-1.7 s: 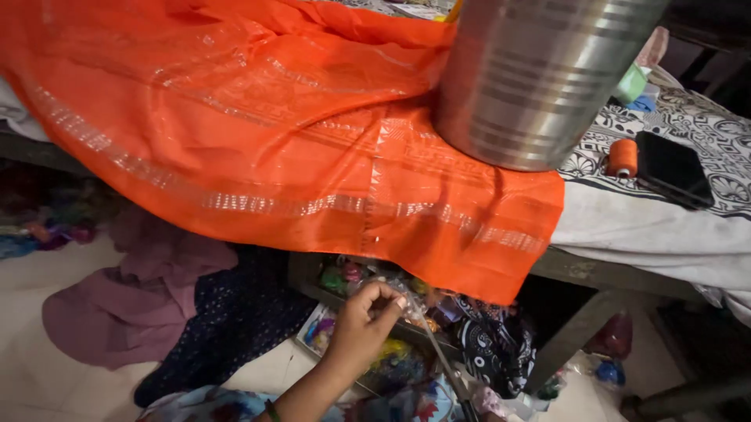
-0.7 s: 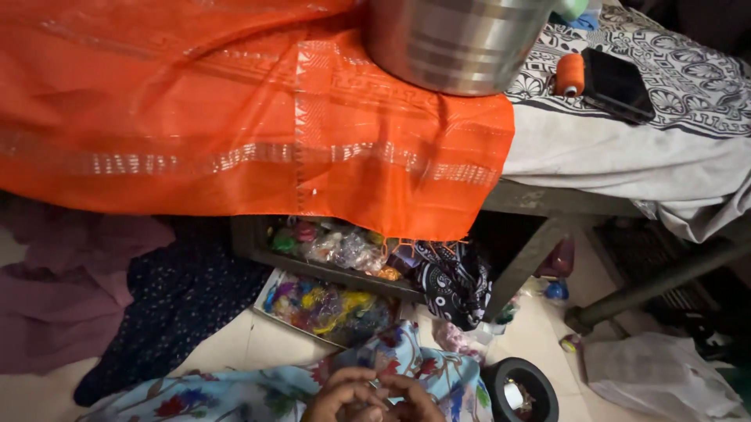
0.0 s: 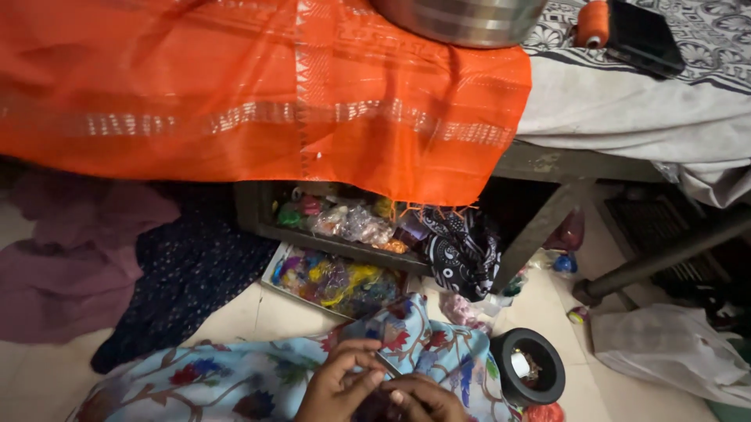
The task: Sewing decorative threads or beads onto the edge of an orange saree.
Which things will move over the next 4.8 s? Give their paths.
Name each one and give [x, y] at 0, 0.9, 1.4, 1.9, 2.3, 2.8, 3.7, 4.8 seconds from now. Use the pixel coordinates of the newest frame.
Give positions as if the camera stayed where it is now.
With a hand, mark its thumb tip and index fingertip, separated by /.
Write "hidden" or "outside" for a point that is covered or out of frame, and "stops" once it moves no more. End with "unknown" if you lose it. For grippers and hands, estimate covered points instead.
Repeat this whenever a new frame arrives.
orange thread spool: [593, 25] [593, 25] [593, 25] [593, 25] [593, 25] [593, 25] [692, 133] outside
left hand: [378, 376]/[380, 371] [360, 381]/[360, 373] [355, 379]/[352, 379] [317, 351]/[303, 314] [313, 350]/[312, 326] [292, 263]/[295, 242] [390, 200]/[390, 197] [373, 211]/[376, 208]
right hand: [396, 395]/[387, 386] [380, 384]/[378, 375] [377, 388]/[377, 382] [466, 313]/[463, 297] [619, 64]/[627, 57] outside [715, 147]/[686, 154] outside

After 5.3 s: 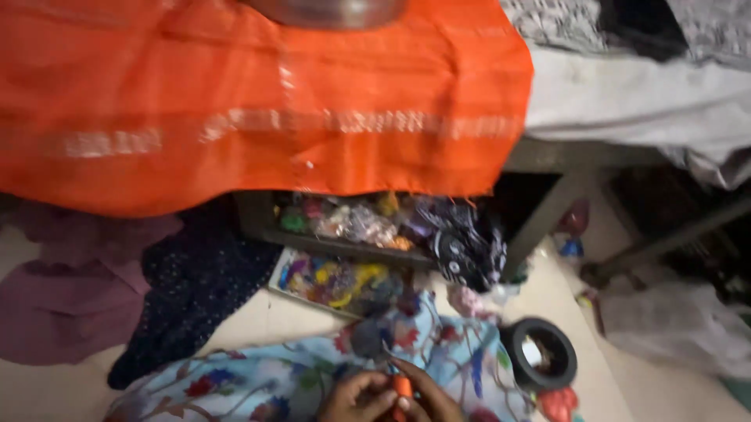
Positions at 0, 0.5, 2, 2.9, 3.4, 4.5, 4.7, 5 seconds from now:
orange thread spool: [401, 393] [385, 355] [427, 364] [458, 293] [303, 375] [466, 336] [483, 332] [462, 302]
left hand: [388, 395]/[390, 384] [373, 351]/[371, 350] [366, 363]/[378, 355] [268, 338]/[276, 341] [278, 320]/[292, 323] [176, 315]/[180, 320] [170, 308]/[174, 309] [110, 308]/[116, 308]
right hand: [403, 397]/[401, 359] [395, 362]/[389, 327] [420, 374]/[437, 349] [448, 291]/[450, 292] [273, 382]/[291, 357] [460, 279]/[458, 290] [479, 306]/[471, 304] [466, 280]/[467, 276]

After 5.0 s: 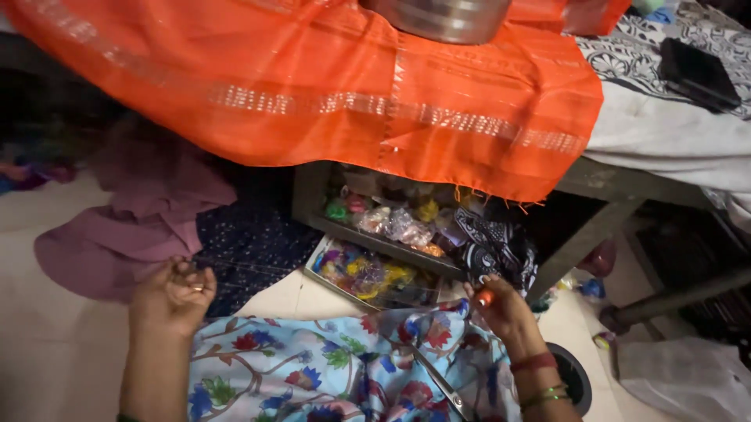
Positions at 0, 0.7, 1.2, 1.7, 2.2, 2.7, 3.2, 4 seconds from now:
orange thread spool: [485, 299] [475, 327] [482, 323] [275, 318] [454, 262] [499, 309] [236, 282] [494, 293]
length of orange thread with needle: [252, 267] [239, 280] [228, 289] [234, 295] [241, 301] [253, 309] [256, 299] [263, 278]
left hand: [169, 261]/[176, 262] [168, 300]/[171, 300] [166, 292]/[170, 292] [213, 281]/[227, 278] [186, 300]/[187, 313] [174, 299]/[183, 297] [209, 303]/[219, 314] [179, 268]/[186, 268]
right hand: [490, 279]/[492, 275] [474, 310]/[467, 302] [481, 300]/[475, 289] [259, 328]/[247, 323] [454, 240]/[448, 234] [493, 292]/[491, 290] [217, 261]/[196, 252] [480, 278]/[475, 271]

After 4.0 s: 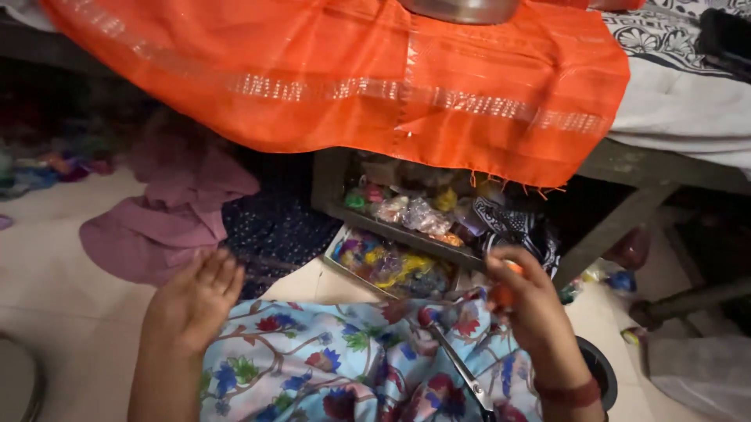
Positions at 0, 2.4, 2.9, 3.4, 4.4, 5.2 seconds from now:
length of orange thread with needle: [276, 266] [348, 284] hidden hidden hidden hidden
left hand: [198, 256]/[204, 255] [335, 282]/[341, 280] [350, 301]/[365, 286] [339, 321]/[332, 266] [392, 342]/[382, 289] [413, 345]/[412, 298]

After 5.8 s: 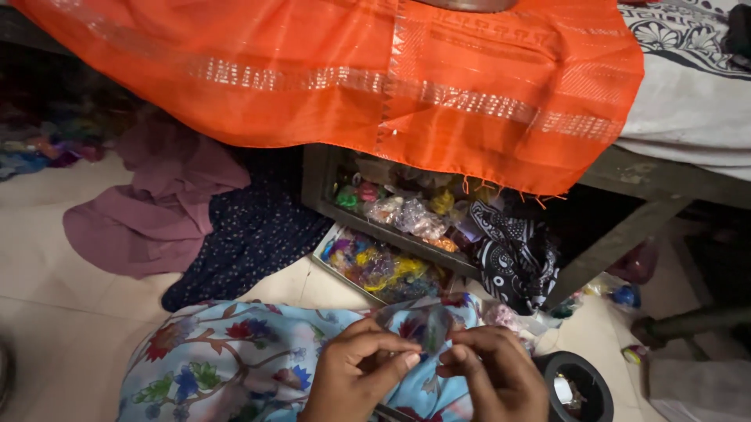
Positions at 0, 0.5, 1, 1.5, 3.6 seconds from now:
length of orange thread with needle: [432, 353] [440, 388] [442, 392] [439, 397] hidden
left hand: [413, 360]/[413, 350] [427, 393]/[430, 376] [425, 394]/[429, 387] [421, 396]/[425, 391] [322, 267]/[328, 264]
right hand: [458, 350]/[454, 342] [449, 416]/[447, 397] [435, 414]/[442, 397] [435, 418]/[437, 400] unknown

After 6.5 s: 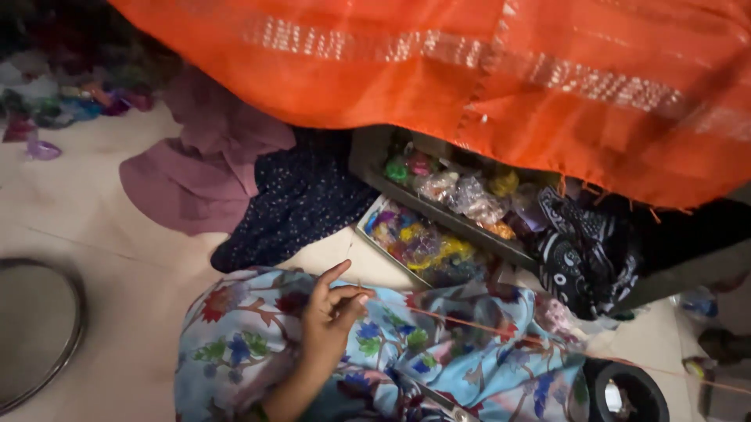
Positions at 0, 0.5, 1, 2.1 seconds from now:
orange saree: [452, 70] [452, 70] [452, 70] [442, 6]
length of orange thread with needle: [493, 331] [480, 303] hidden [541, 215]
left hand: [364, 299]/[349, 265] [344, 265]/[325, 246] [350, 235]/[357, 240] [531, 209]/[534, 204]

